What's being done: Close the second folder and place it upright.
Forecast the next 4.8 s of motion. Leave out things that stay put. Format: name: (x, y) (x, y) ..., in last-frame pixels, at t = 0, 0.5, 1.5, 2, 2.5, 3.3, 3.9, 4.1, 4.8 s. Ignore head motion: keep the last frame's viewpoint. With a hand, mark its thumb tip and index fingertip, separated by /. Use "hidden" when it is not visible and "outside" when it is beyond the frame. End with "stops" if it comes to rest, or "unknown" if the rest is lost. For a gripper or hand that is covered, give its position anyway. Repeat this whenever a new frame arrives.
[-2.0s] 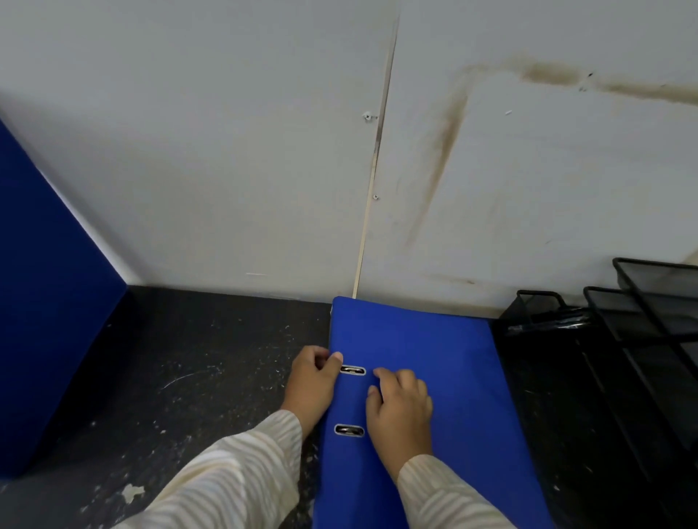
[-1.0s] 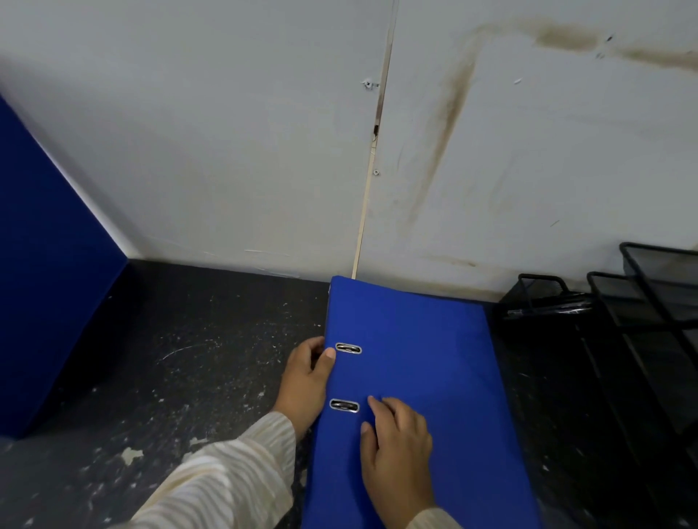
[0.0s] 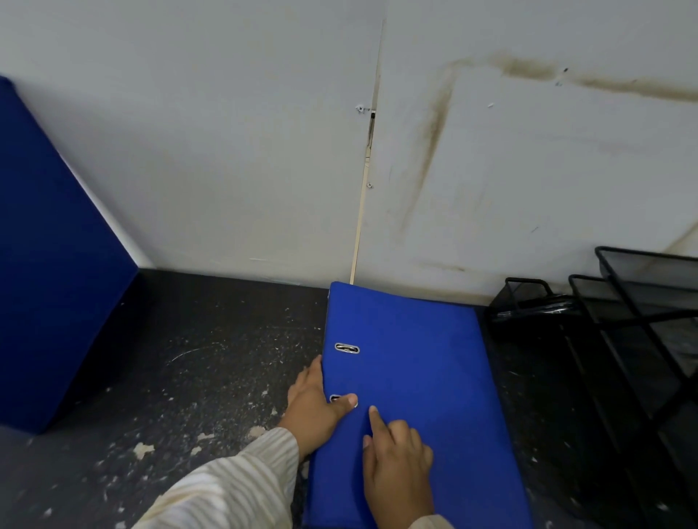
left hand: (354, 392)/(328, 352) (357, 390)/(319, 359) (349, 338)/(340, 337) (352, 340)/(331, 335) (347, 338)/(337, 331) (356, 391)/(336, 338) (355, 393)/(337, 352) (349, 406)/(333, 388) (358, 424)/(340, 423)
right hand: (359, 436)/(368, 400) (360, 441)/(370, 408) (363, 382)/(362, 377) (361, 377)/(366, 358) (360, 377)/(367, 357) (370, 442)/(378, 421) (369, 440)/(381, 413) (369, 437)/(380, 402) (369, 459)/(394, 427)

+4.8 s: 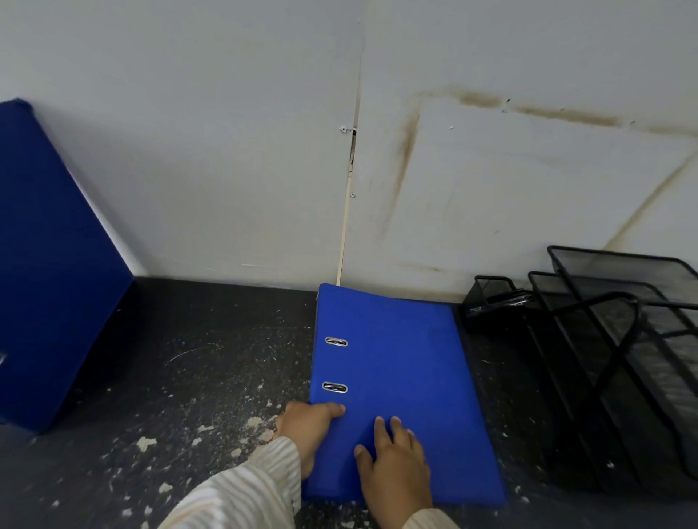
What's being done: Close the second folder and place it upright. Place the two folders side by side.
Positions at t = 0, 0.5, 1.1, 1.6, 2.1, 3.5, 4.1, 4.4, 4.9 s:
blue binder with white spine label: (397, 389) (399, 393) (397, 419) (407, 459) outside outside (79, 491) outside outside
left hand: (348, 407)/(331, 410) (336, 423)/(334, 413) (330, 511)/(317, 451) outside/(316, 476) outside outside outside outside outside
right hand: (358, 439)/(380, 412) (363, 443)/(384, 413) (346, 480)/(381, 436) outside/(396, 501) outside outside outside outside outside

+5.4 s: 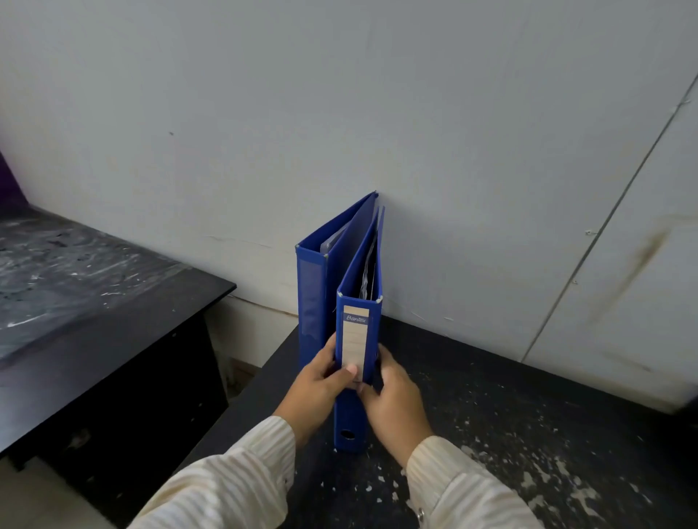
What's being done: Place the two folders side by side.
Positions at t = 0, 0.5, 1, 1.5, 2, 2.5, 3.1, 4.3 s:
blue binder with white spine label: (359, 333) (360, 331) (338, 320) (335, 306) (338, 296) stops
left hand: (357, 367)/(352, 329) (347, 306)/(355, 277) (313, 262)/(324, 240) (314, 262)/(325, 253) (313, 259)/(321, 251) (317, 264)/(319, 254) (328, 276)/(315, 261) (330, 277)/(318, 261)
right hand: (355, 378)/(368, 337) (355, 328)/(364, 281) (339, 320)/(343, 293) (344, 302)/(345, 279) (350, 284)/(349, 265) (344, 280)/(346, 261) stops

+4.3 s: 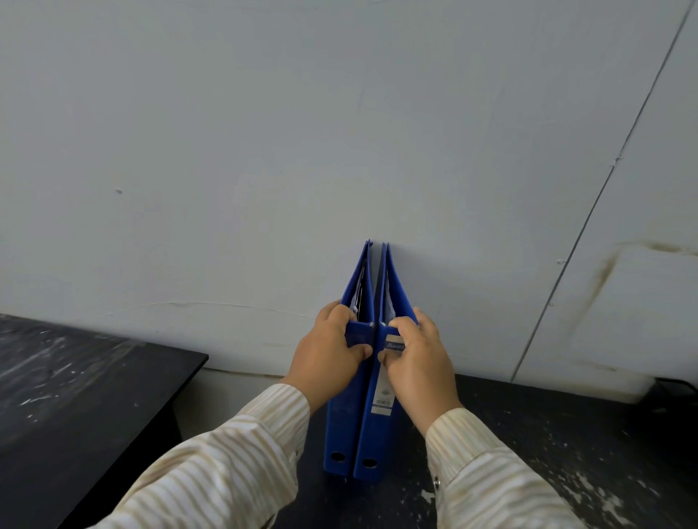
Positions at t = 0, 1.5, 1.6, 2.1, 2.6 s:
left hand: (369, 344)/(357, 330) (369, 344)/(356, 329) (369, 344)/(356, 328) (370, 346)/(346, 288) (354, 344)/(338, 300)
right hand: (384, 347)/(383, 327) (382, 347)/(382, 325) (380, 347)/(381, 323) (383, 346)/(400, 299) (391, 352)/(413, 306)

